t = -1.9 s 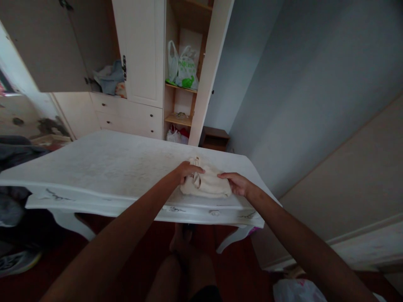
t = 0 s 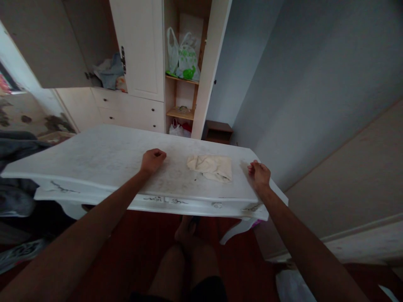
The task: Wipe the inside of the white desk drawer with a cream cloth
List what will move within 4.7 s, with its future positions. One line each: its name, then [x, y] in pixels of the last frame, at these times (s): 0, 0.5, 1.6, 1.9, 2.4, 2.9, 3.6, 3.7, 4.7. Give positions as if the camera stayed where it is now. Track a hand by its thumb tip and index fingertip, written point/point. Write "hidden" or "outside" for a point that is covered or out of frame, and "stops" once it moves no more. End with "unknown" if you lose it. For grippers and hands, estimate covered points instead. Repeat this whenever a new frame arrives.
right hand: [253, 158]/[252, 165] [252, 160]/[259, 171] [251, 161]/[252, 173] [251, 160]/[252, 172] [251, 161]/[252, 172] [252, 159]/[253, 172] [253, 159]/[253, 171] [252, 160]/[253, 171] [250, 204]/[250, 219]

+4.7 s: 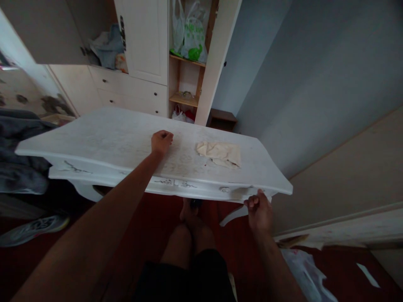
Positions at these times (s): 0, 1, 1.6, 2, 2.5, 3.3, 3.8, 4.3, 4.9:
white desk drawer: [224, 190] [224, 190] [223, 193] [227, 198] [229, 214] [230, 227] [230, 237] stops
right hand: [259, 189]/[257, 202] [226, 188]/[218, 195] [228, 188]/[221, 198] [233, 204]/[225, 215] [242, 237]/[232, 251] unknown

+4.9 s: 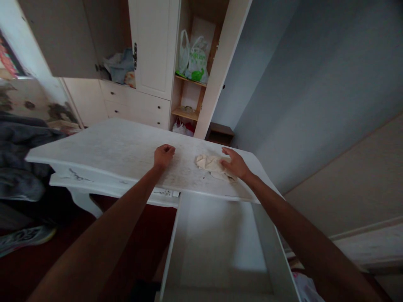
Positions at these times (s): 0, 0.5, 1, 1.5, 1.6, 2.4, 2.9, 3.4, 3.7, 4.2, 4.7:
cream cloth: [214, 165] [221, 171] [258, 248] [220, 222] [215, 218] [192, 227] [191, 274] [188, 221] [182, 262] [196, 280] [246, 272]
left hand: [174, 149]/[174, 151] [174, 149]/[175, 151] [177, 151]/[178, 153] [180, 163]/[182, 163] [180, 162]/[182, 162] [176, 157]/[178, 157] [175, 157]/[177, 157] stops
right hand: [220, 161]/[220, 148] [217, 175]/[219, 169] [241, 229]/[240, 218] unknown

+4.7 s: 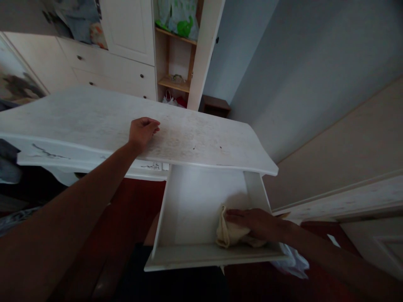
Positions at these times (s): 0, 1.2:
cream cloth: [235, 229] [228, 186]
right hand: [246, 231]/[224, 217] [237, 189]/[235, 170]

